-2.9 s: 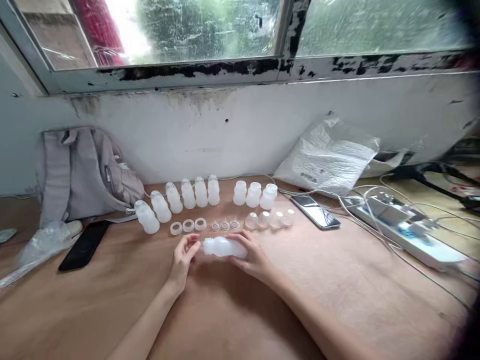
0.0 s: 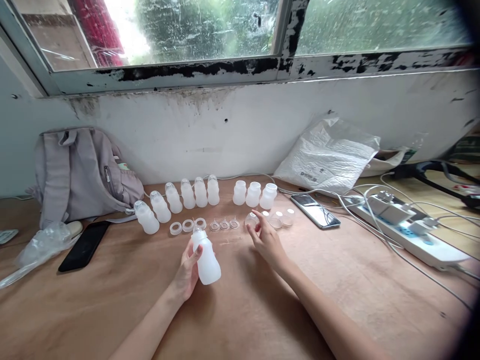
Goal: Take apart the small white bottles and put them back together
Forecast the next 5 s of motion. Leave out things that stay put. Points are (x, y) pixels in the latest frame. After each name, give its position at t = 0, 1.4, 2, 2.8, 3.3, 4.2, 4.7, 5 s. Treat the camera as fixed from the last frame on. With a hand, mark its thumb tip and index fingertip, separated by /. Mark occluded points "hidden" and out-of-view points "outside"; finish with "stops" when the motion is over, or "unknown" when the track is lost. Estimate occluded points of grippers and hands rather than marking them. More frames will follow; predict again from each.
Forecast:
small white baby bottle: (207, 260) (216, 266) (215, 265) (208, 267) (209, 259) (225, 193) stops
clear dome bottle cap: (251, 221) (235, 239) (231, 242) (228, 254) (227, 247) (225, 181) stops
left hand: (202, 244)/(207, 237) (223, 272)/(218, 244) (222, 268)/(218, 247) (201, 251)/(206, 246) (200, 245)/(205, 242) (189, 236)/(190, 233) (194, 243)/(198, 237) (193, 241)/(196, 236)
right hand: (249, 224)/(252, 211) (242, 231)/(238, 229) (237, 236)/(233, 234) (231, 250)/(235, 251) (230, 242)/(229, 242) (225, 182)/(224, 176) (230, 183)/(229, 173) (226, 187)/(226, 174)

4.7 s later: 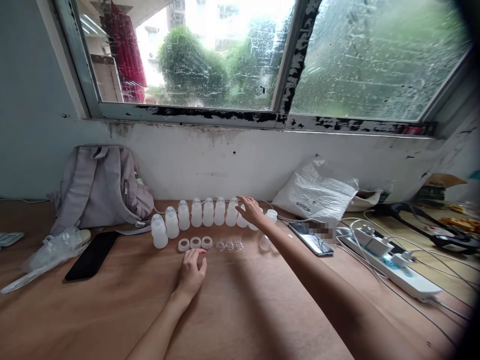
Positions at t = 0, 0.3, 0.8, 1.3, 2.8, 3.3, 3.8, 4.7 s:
white screw ring: (207, 242) (207, 242) (207, 242) (220, 253) (225, 261) (230, 268) (230, 270) (224, 270)
clear silicone nipple: (239, 246) (239, 246) (239, 246) (238, 248) (230, 264) (230, 268) (230, 270) (223, 271)
left hand: (204, 259)/(207, 254) (202, 258)/(206, 253) (211, 258)/(209, 241) (220, 259)/(220, 257) (228, 261)/(228, 255) (231, 269)/(231, 260) (231, 271)/(228, 259) (225, 266)/(226, 268)
right hand: (237, 206)/(237, 197) (233, 209)/(233, 197) (235, 208)/(237, 195) (240, 251)/(239, 245) (234, 271)/(230, 263) (231, 264)/(231, 265) (233, 267)/(235, 267) (227, 269)/(231, 273)

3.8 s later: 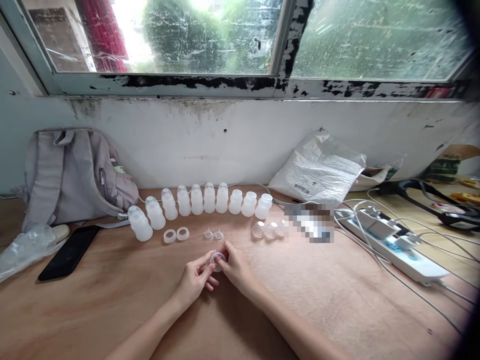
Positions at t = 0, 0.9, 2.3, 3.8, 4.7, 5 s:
small white baby bottle: (235, 202) (235, 202) (238, 245) (222, 258) (223, 255) (225, 253)
white screw ring: (217, 261) (210, 262) (197, 247) (199, 256) (202, 250) (203, 251)
clear silicone nipple: (217, 261) (210, 263) (195, 249) hidden (195, 250) hidden
left hand: (216, 264)/(215, 250) (210, 259)/(212, 261) (193, 245)/(196, 239) (196, 243)/(200, 256) (197, 246)/(195, 248) (198, 246)/(199, 246)
right hand: (220, 258)/(222, 259) (213, 261)/(216, 265) (238, 232)/(241, 231) (230, 266)/(225, 250) (225, 265)/(226, 248) (227, 264)/(227, 245)

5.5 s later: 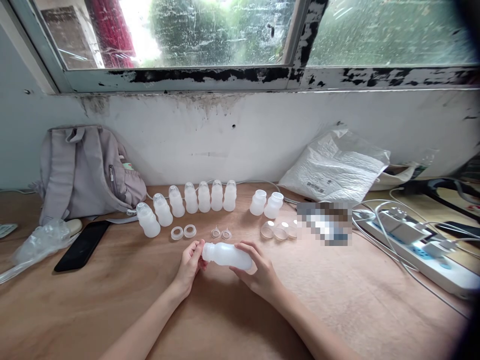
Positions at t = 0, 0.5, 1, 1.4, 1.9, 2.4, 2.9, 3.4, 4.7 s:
left hand: (203, 242)/(207, 252) (203, 241)/(205, 252) (204, 243)/(206, 252) (206, 247)/(207, 242) (206, 247)/(207, 242) (206, 247)/(206, 242) (204, 244)/(206, 240) (204, 244)/(203, 234) (211, 251)/(210, 242)

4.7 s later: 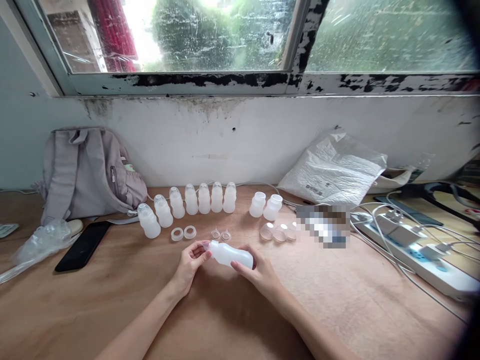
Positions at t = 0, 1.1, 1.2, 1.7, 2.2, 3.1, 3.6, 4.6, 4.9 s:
small white baby bottle: (233, 257) (235, 274) (234, 267) (220, 255) (224, 258) (225, 260) (230, 268) (232, 279) (228, 273)
clear dome bottle cap: (267, 232) (267, 232) (267, 232) (268, 233) (262, 232) (246, 243) (259, 257) (261, 279) (256, 273)
white screw ring: (215, 249) (220, 253) (219, 245) (220, 233) (238, 244) (239, 248) (249, 261) (251, 279) (246, 272)
clear silicone nipple: (209, 245) (211, 237) (211, 236) (220, 223) (245, 239) (246, 243) (258, 258) hidden hidden
left hand: (211, 252)/(210, 243) (226, 244)/(223, 247) (225, 241)/(226, 239) (217, 248)/(226, 248) (226, 255)/(225, 249) (230, 258)/(225, 250) (234, 267)/(233, 259) (217, 257)/(225, 272) (214, 250)/(223, 265)
right hand: (234, 261)/(237, 257) (240, 260)/(228, 287) (241, 254)/(228, 282) (264, 233)/(267, 225) (267, 229)/(270, 226) (256, 238)/(252, 235) (266, 231)/(255, 239) (251, 251)/(245, 266) (253, 242)/(246, 259)

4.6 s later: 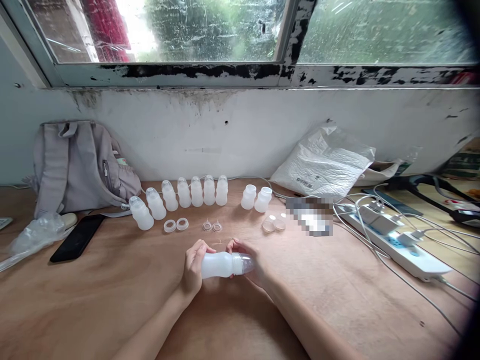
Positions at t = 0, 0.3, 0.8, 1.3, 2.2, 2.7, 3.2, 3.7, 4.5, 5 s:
small white baby bottle: (219, 265) (215, 260) (231, 217) (233, 194) stops
clear dome bottle cap: (245, 264) (241, 259) (248, 207) (235, 181) stops
white screw ring: (236, 264) (232, 259) (241, 210) (239, 199) (235, 186) stops
white screw ring: (182, 224) (182, 224) (182, 224) (187, 228) (195, 237) (209, 237) (213, 241) (218, 246) (217, 245) (214, 243)
clear silicone nipple: (217, 226) (217, 226) (217, 226) (217, 226) (219, 231) (218, 247) (214, 241) (219, 247) (218, 246) (215, 243)
left hand: (205, 245)/(212, 259) (203, 239)/(211, 252) (188, 227)/(192, 226) (181, 224)/(184, 222) (201, 237)/(199, 238) (203, 235)/(206, 233) (207, 238)/(210, 230) (222, 254)/(221, 237) (217, 248)/(219, 237) (210, 239)/(213, 232)
right hand: (237, 239)/(232, 253) (240, 231)/(234, 247) (243, 205)/(241, 199) (232, 181)/(232, 178) (222, 234)/(221, 231) (220, 249)/(214, 243) (221, 244)/(217, 240) (222, 245)/(224, 249) (221, 244)/(220, 242) (220, 241)/(216, 241)

